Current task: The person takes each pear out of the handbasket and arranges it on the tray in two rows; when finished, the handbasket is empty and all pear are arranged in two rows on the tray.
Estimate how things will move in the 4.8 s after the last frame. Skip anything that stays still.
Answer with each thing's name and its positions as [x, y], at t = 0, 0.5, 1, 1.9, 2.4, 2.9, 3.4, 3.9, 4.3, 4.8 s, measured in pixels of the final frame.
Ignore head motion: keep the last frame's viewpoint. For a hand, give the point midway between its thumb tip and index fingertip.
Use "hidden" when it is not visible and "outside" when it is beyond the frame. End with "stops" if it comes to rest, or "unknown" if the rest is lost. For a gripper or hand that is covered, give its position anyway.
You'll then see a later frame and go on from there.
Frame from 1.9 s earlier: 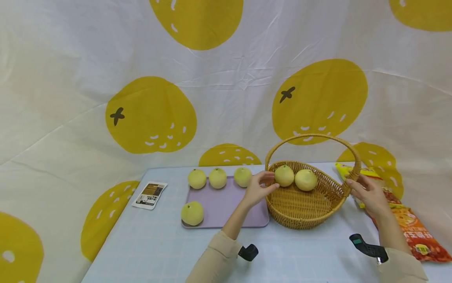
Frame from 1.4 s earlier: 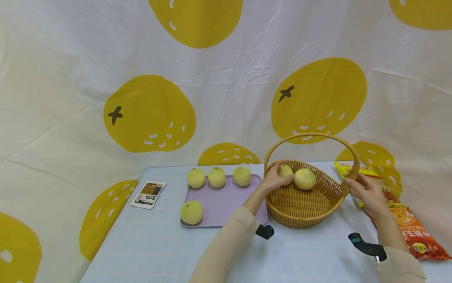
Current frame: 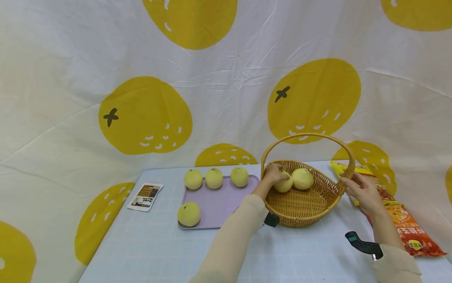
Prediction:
pale yellow pear: [283, 182] [284, 182] [284, 184] [288, 188] [290, 188] [288, 188] [273, 187] [249, 191] [238, 201] [230, 208]
left hand: [287, 173] [290, 177] [290, 180] [293, 184] [295, 184] [292, 184] [274, 182] [249, 187] [240, 197] [233, 204]

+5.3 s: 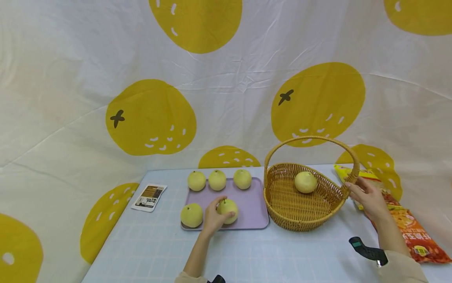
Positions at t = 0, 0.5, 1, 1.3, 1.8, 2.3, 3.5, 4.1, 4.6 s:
pale yellow pear: [227, 211] [223, 213] [219, 215] stops
pale yellow pear: [305, 182] [305, 182] [305, 182] [305, 182] [305, 182] [305, 182] [307, 183] [314, 190] [315, 193]
left hand: [230, 207] [223, 209] [220, 208] [223, 195] [262, 188] [295, 189] [312, 178] [317, 189] [318, 190]

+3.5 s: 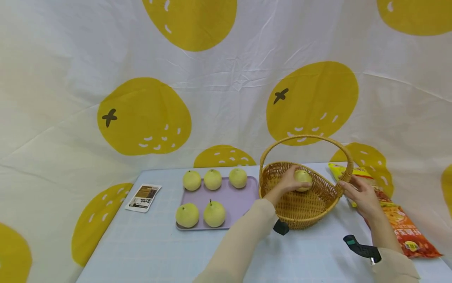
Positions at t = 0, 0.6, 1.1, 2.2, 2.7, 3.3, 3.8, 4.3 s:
pale yellow pear: [302, 182] [309, 189] [310, 191] [307, 192] [276, 183] [245, 188] [246, 202] [248, 209]
left hand: [307, 177] [312, 188] [313, 188] [307, 186] [273, 177] [243, 184] [246, 198] [248, 206]

